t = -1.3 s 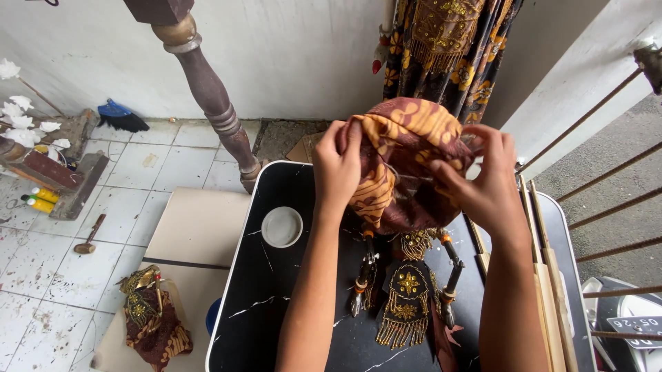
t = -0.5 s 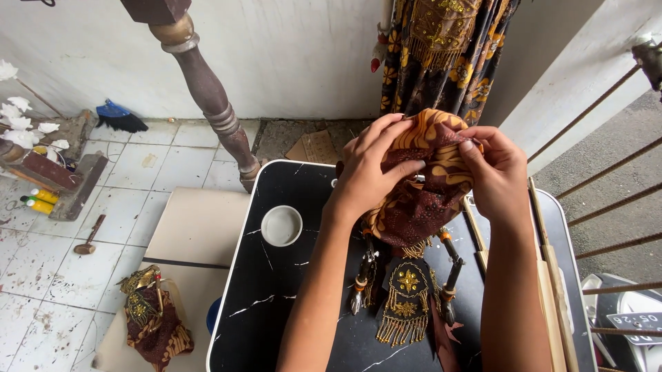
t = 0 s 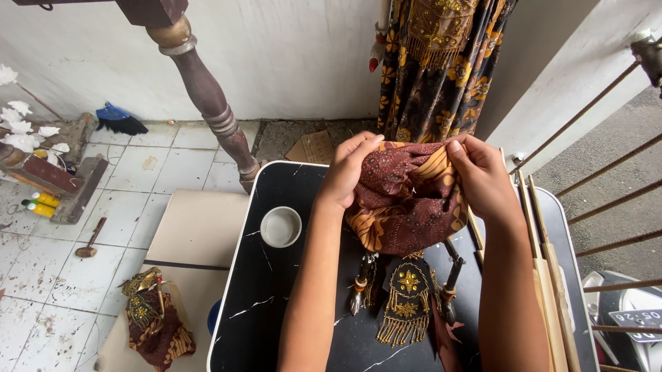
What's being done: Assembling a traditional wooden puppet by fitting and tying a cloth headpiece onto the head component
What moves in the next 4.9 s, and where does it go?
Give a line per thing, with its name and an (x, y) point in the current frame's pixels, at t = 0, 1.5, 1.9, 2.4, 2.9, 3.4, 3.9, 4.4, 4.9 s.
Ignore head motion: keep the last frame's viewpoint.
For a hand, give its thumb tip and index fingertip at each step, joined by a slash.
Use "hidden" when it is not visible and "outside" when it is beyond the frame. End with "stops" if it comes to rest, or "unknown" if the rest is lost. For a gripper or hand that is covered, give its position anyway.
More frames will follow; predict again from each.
maroon and orange batik drawstring cloth: (408, 194) (404, 175) (397, 162) (438, 152) (412, 143) (393, 153) (415, 166) (413, 180) (412, 185)
left hand: (376, 137)/(382, 148) (360, 123)/(361, 114) (335, 113)/(339, 108) (408, 158)/(389, 125) (376, 139)/(385, 128) (356, 112)/(370, 112) (407, 164)/(385, 123) (368, 136)/(368, 128) (372, 146)/(370, 136)
right hand: (452, 143)/(438, 146) (427, 159)/(467, 113) (452, 153)/(455, 129) (498, 133)/(502, 118) (479, 135)/(489, 106) (421, 159)/(433, 133) (426, 157)/(441, 133) (442, 156)/(452, 129) (439, 158)/(443, 135)

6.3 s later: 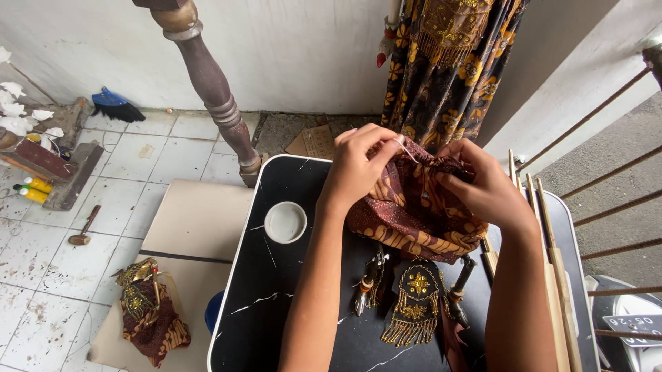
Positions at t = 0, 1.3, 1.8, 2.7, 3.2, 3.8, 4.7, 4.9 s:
maroon and orange batik drawstring cloth: (420, 202) (446, 173) (451, 153) (457, 159) (437, 170) (434, 148) (463, 158) (453, 151)
left hand: (401, 139)/(403, 143) (434, 191)/(445, 170) (441, 170)/(439, 160) (444, 177)/(429, 127) (403, 134)/(404, 136) (390, 126)/(405, 132) (396, 166)/(399, 123) (403, 156)/(390, 127)
right hand: (438, 176)/(435, 156) (481, 139)/(498, 122) (506, 139)/(521, 120) (510, 130)/(500, 112) (462, 141)/(455, 125) (443, 166)/(473, 118) (549, 124)/(541, 114) (527, 140)/(553, 105)

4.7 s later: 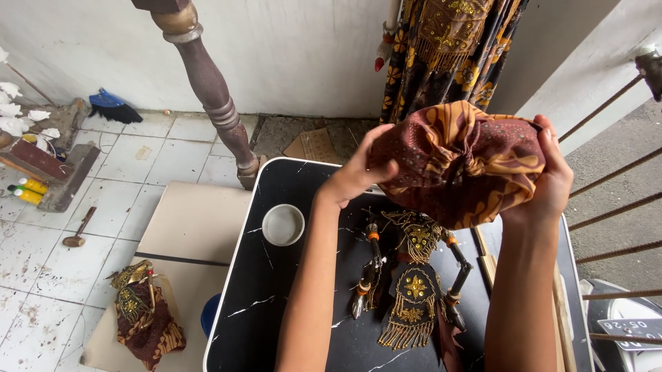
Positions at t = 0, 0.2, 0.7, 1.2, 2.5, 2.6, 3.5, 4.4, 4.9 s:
maroon and orange batik drawstring cloth: (460, 163) (450, 156) (443, 146) (417, 150) (423, 189) (424, 190) (360, 153) (359, 158) (364, 155)
wooden puppet body with black and gold beaded costume: (415, 279) (415, 279) (415, 279) (415, 279) (415, 279) (415, 279) (415, 279) (433, 237) (506, 141)
left hand: (394, 170)/(397, 128) (401, 160)/(388, 131) (402, 164)/(348, 98) (358, 117)/(383, 115) (434, 179)/(405, 119) (421, 172)/(408, 128) (360, 143)/(345, 114) (353, 141)/(340, 116) (360, 140)/(345, 113)
right hand: (544, 131)/(537, 120) (523, 146)/(548, 112) (500, 144)/(503, 110) (468, 155)/(481, 136) (432, 162)/(465, 133) (436, 158)/(476, 128) (420, 249)/(417, 204) (454, 215)/(433, 171) (493, 198)/(464, 154)

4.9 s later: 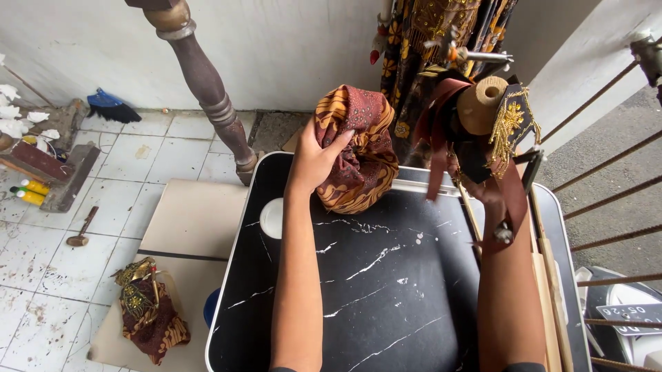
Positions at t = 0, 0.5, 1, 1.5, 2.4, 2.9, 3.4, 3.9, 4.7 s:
maroon and orange batik drawstring cloth: (357, 148) (359, 147) (359, 144) (357, 144) (355, 141) (357, 139) (335, 128) (344, 132) (378, 142)
wooden puppet body with black and gold beaded costume: (488, 129) (476, 131) (482, 145) (487, 132) (506, 117) (489, 116) (479, 116) (434, 143) (437, 158)
left hand: (353, 133)/(337, 107) (355, 132)/(342, 106) (350, 127)/(335, 101) (349, 128)/(333, 103) (350, 123)/(333, 99) (345, 120)/(328, 97) (313, 107)/(292, 90) (325, 111)/(311, 91) (377, 135)/(367, 107)
right hand: (483, 187)/(455, 145) (454, 191)/(445, 160) (474, 170)/(472, 121) (474, 174)/(488, 120) (512, 139)/(474, 123) (518, 126)/(493, 107) (452, 137)/(436, 118) (431, 175)/(424, 157) (428, 197)/(416, 163)

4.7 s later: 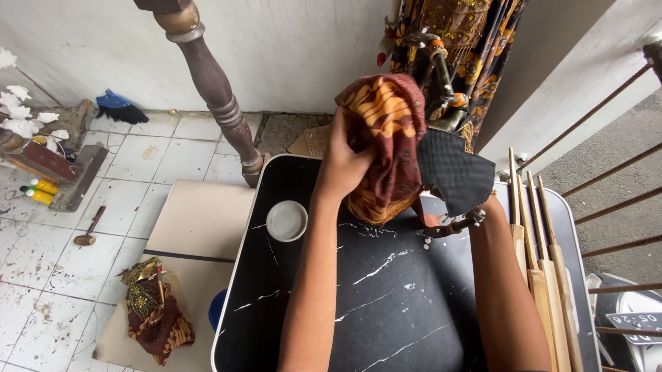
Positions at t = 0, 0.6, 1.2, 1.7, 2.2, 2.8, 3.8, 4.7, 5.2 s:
maroon and orange batik drawstring cloth: (385, 145) (392, 129) (422, 166) (420, 199) (415, 197) (409, 203) (417, 217) (417, 200) (418, 196)
wooden puppet body with black and gold beaded costume: (445, 160) (410, 175) (437, 197) (441, 215) (428, 211) (408, 202) stops
left hand: (384, 137)/(374, 109) (396, 155)/(390, 107) (428, 205)/(450, 174) (433, 242)/(443, 208) (402, 218)/(417, 174) (389, 204)/(376, 196) (421, 150)/(414, 110) (332, 114)/(322, 109) (322, 114)/(310, 111)
right hand: (435, 199)/(422, 165) (438, 203)/(421, 166) (499, 265)/(476, 264) (455, 222)/(453, 222) (439, 234)/(436, 196) (445, 240)/(430, 202) (415, 179)/(410, 173) (452, 178)/(458, 189) (470, 167)/(468, 179)

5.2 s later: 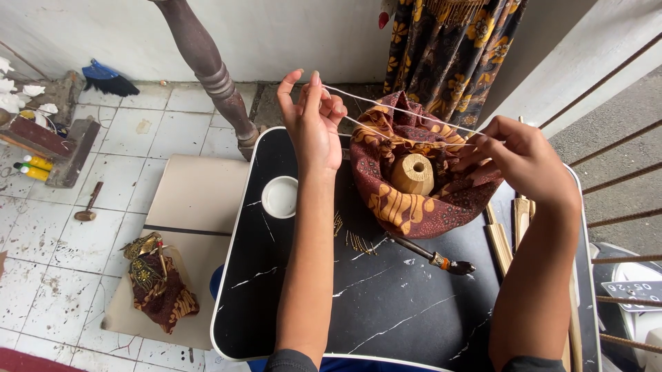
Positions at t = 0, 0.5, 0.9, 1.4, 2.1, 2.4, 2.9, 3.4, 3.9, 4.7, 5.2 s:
wooden puppet body with black and gold beaded costume: (413, 178) (413, 178) (413, 178) (413, 178) (413, 178) (413, 178) (399, 167) stops
left hand: (314, 79)/(301, 75) (353, 88)/(346, 87) (359, 102)/(354, 96) (393, 150)/(391, 137) (353, 131)/(337, 145) (356, 124)/(343, 129) (399, 198)/(416, 142) (374, 181)/(380, 136) (400, 113)/(401, 134) (363, 107)/(356, 123) (389, 143)/(387, 134)
right hand: (477, 138)/(475, 151) (491, 141)/(501, 116) (430, 167)/(425, 147) (432, 142)/(432, 132) (463, 146)/(470, 153) (459, 149)/(467, 150) (430, 179)/(423, 160) (430, 174)/(429, 154) (443, 131)/(444, 151) (452, 124)/(464, 140) (443, 126)/(443, 139)

